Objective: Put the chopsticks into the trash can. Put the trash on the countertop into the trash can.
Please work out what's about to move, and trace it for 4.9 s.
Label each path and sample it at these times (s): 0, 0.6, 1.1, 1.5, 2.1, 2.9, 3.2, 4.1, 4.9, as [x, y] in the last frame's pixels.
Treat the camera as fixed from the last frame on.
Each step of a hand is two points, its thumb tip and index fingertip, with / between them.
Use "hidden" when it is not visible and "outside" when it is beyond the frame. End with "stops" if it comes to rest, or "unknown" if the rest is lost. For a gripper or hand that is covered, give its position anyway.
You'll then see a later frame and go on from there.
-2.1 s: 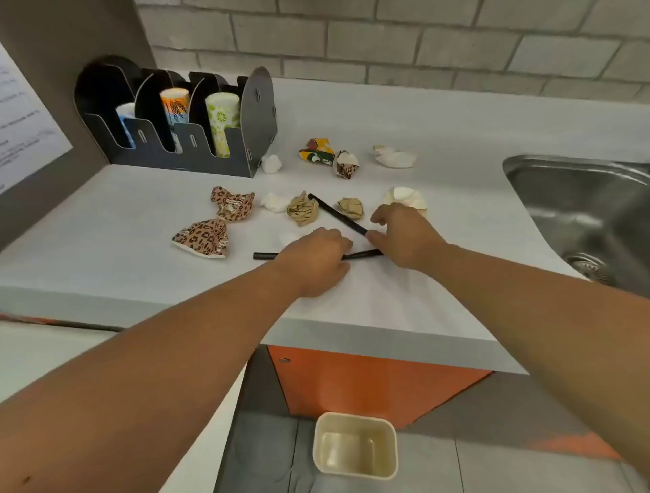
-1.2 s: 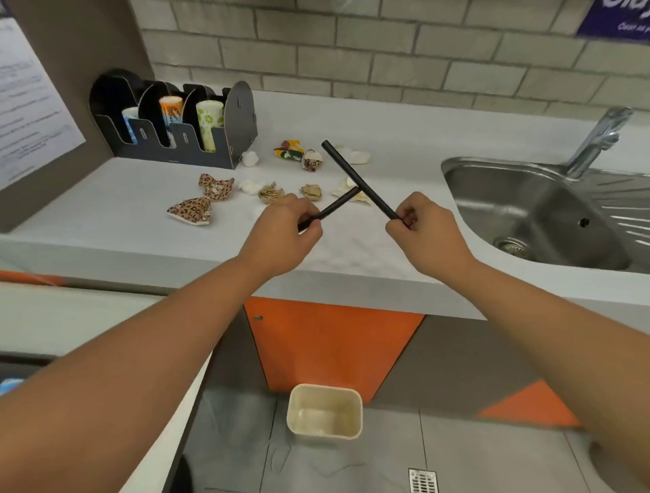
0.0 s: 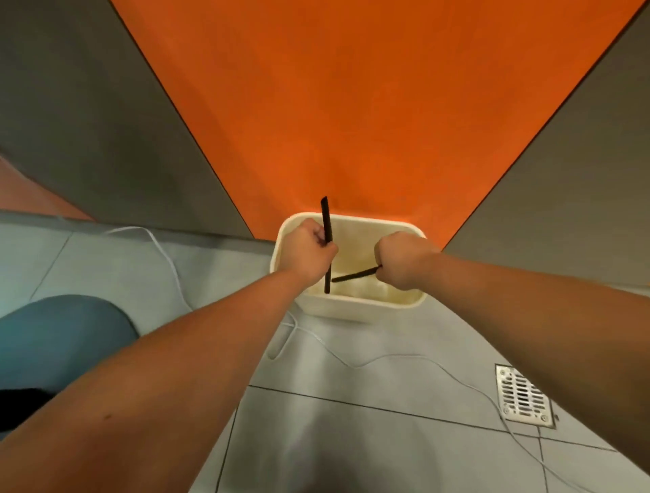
black chopstick: [328, 245] [348, 289] stops
black chopstick: [366, 272] [352, 286] stops
left hand: [331, 245]/[326, 242] [328, 172]/[314, 167] unknown
right hand: [382, 266]/[392, 271] [388, 182]/[383, 165] unknown

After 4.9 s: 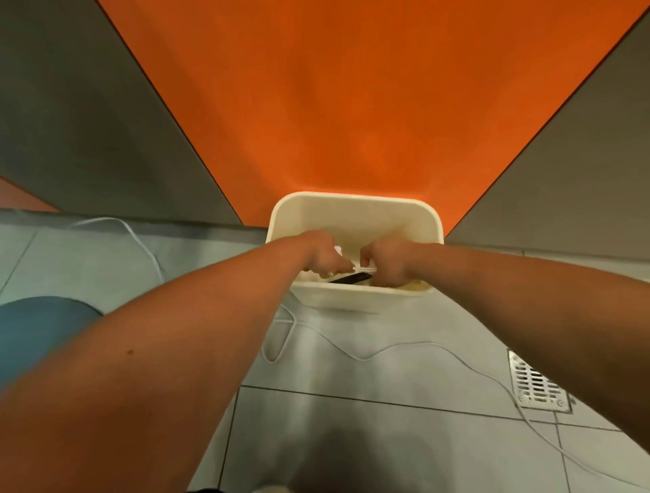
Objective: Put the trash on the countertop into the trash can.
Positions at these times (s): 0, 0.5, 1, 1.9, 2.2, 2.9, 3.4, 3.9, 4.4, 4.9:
crumpled brown paper: [315, 211] [326, 281] [326, 281] [326, 281] [326, 281] [326, 281] [326, 281] [326, 281] hidden hidden
left hand: [354, 265]/[336, 263] [349, 220]/[344, 195] unknown
right hand: [365, 283]/[363, 263] [387, 250]/[375, 208] unknown

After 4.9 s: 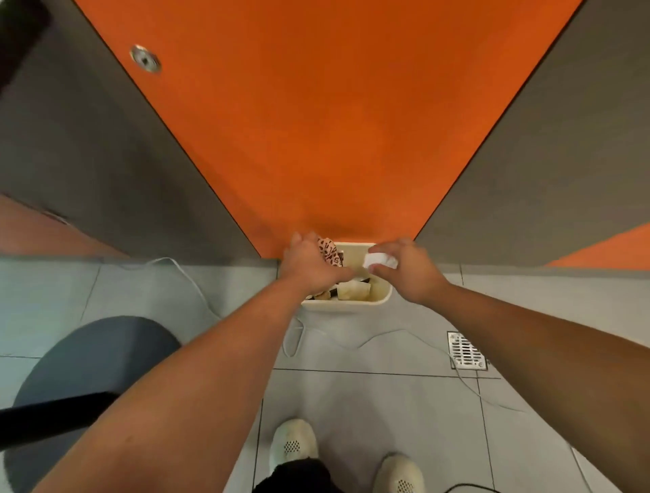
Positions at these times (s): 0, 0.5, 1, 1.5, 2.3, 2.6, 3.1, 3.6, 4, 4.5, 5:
flattened leopard-print paper cup: [329, 252] [326, 279] [313, 289] stops
crumpled leopard-print paper cup: [329, 248] [323, 269] [317, 287] hidden hidden hidden hidden hidden hidden hidden hidden
white tissue wad: [380, 261] [345, 277] hidden hidden hidden hidden hidden hidden hidden hidden hidden
small white tissue ball: [380, 261] [346, 276] hidden hidden hidden hidden hidden hidden hidden hidden hidden
crushed white paper cup: outside outside outside outside outside outside outside hidden hidden hidden [515, 75]
crushed yellow, green and red cup: outside outside outside outside outside outside outside outside outside outside [442, 125]
left hand: [356, 274]/[318, 244] [350, 289]/[311, 262] [331, 253]/[311, 241] outside unknown
right hand: [369, 267]/[368, 252] [344, 290]/[350, 267] [347, 250]/[347, 236] outside unknown

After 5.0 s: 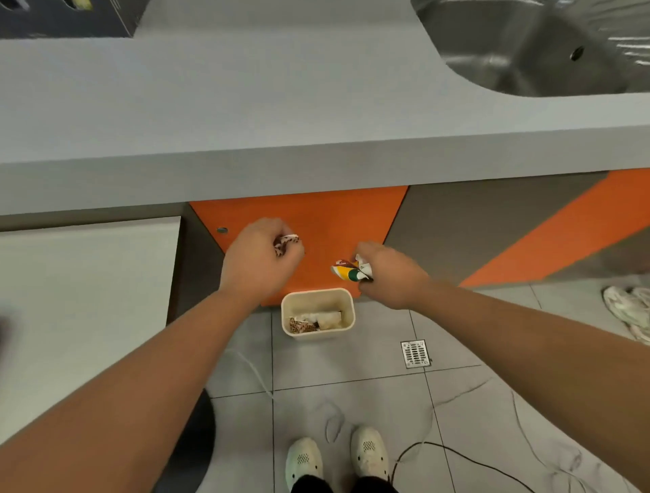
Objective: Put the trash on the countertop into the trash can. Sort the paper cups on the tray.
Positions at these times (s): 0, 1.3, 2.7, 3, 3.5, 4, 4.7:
crushed leopard-print cup with white inside: [285, 243] [311, 324] hidden hidden hidden hidden hidden
crushed white paper cup: [364, 265] [327, 312] hidden hidden hidden hidden hidden
crushed yellow, green and red cup: [350, 270] [323, 324] hidden hidden hidden hidden hidden
left hand: [297, 239]/[295, 244] [308, 314]/[304, 307] [63, 274]/[37, 243] outside outside outside outside
right hand: [358, 282]/[352, 258] [324, 323]/[325, 297] [160, 277]/[153, 224] [66, 328]/[43, 286] outside outside outside

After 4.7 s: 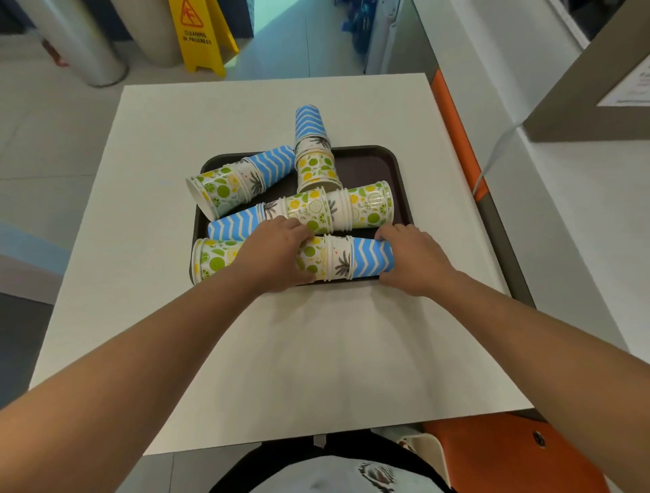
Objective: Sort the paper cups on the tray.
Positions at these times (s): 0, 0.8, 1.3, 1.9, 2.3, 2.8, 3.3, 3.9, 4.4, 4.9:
blue zigzag paper cups: [372, 257] [372, 246] [374, 248] [414, 231] [440, 196] [380, 149] [363, 161] stops
palm tree print paper cups: [339, 258] [339, 258] [339, 258] [339, 258] [339, 258] [339, 258] [339, 258] [367, 252] [404, 243] [418, 230]
left hand: [316, 275]/[311, 233] [318, 273]/[312, 224] [316, 274]/[308, 227] [319, 273]/[308, 225] [321, 268]/[310, 224] [326, 268]/[317, 224] [326, 268]/[313, 226] [329, 272]/[321, 227] [328, 270]/[320, 224] [336, 264]/[324, 220]
right hand: [381, 274]/[378, 240] [381, 268]/[376, 224] [383, 269]/[375, 229] [415, 248]/[417, 213] [437, 213]/[447, 184] [381, 155]/[395, 123] [358, 163]/[376, 122] [379, 272]/[370, 224] [409, 271]/[408, 224] [421, 254]/[425, 212]

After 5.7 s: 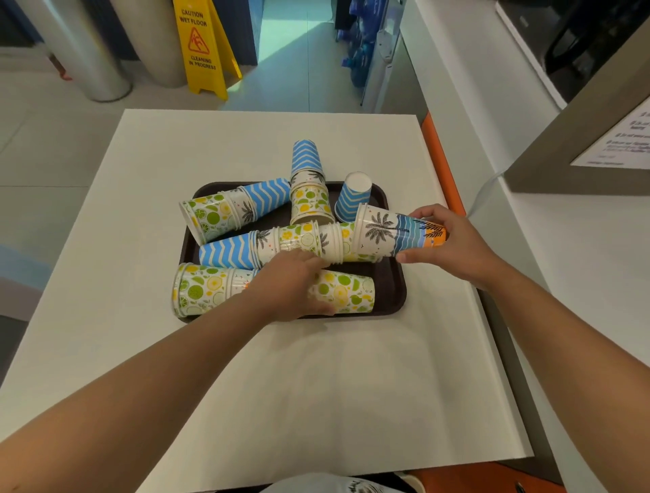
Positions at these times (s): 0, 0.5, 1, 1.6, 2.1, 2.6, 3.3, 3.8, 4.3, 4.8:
palm tree print paper cups: [400, 232] [396, 191] [392, 172] [358, 148] [315, 191] [298, 177] [298, 177] hidden hidden hidden
stack of zigzag, palm and citrus paper cups: [309, 183] [309, 183] [316, 186] [294, 169] [268, 176] [266, 176] [263, 193] [294, 203] [295, 212] [297, 204]
left hand: [337, 305]/[331, 258] [313, 148]/[285, 145] [336, 161]/[298, 146] [303, 144]/[277, 112] [275, 154]/[251, 115] [271, 150]/[242, 117] [262, 159]/[249, 152] [277, 231]/[270, 211] [286, 263]/[289, 246] [292, 254]/[293, 248]
right hand: [398, 257]/[408, 220] [395, 216]/[409, 183] [390, 198]/[404, 170] [359, 171]/[373, 138] [331, 202]/[315, 166] [289, 172]/[296, 139] [256, 243]/[280, 221] [273, 261]/[300, 239] [281, 234]/[307, 209] [278, 137]/[297, 154]

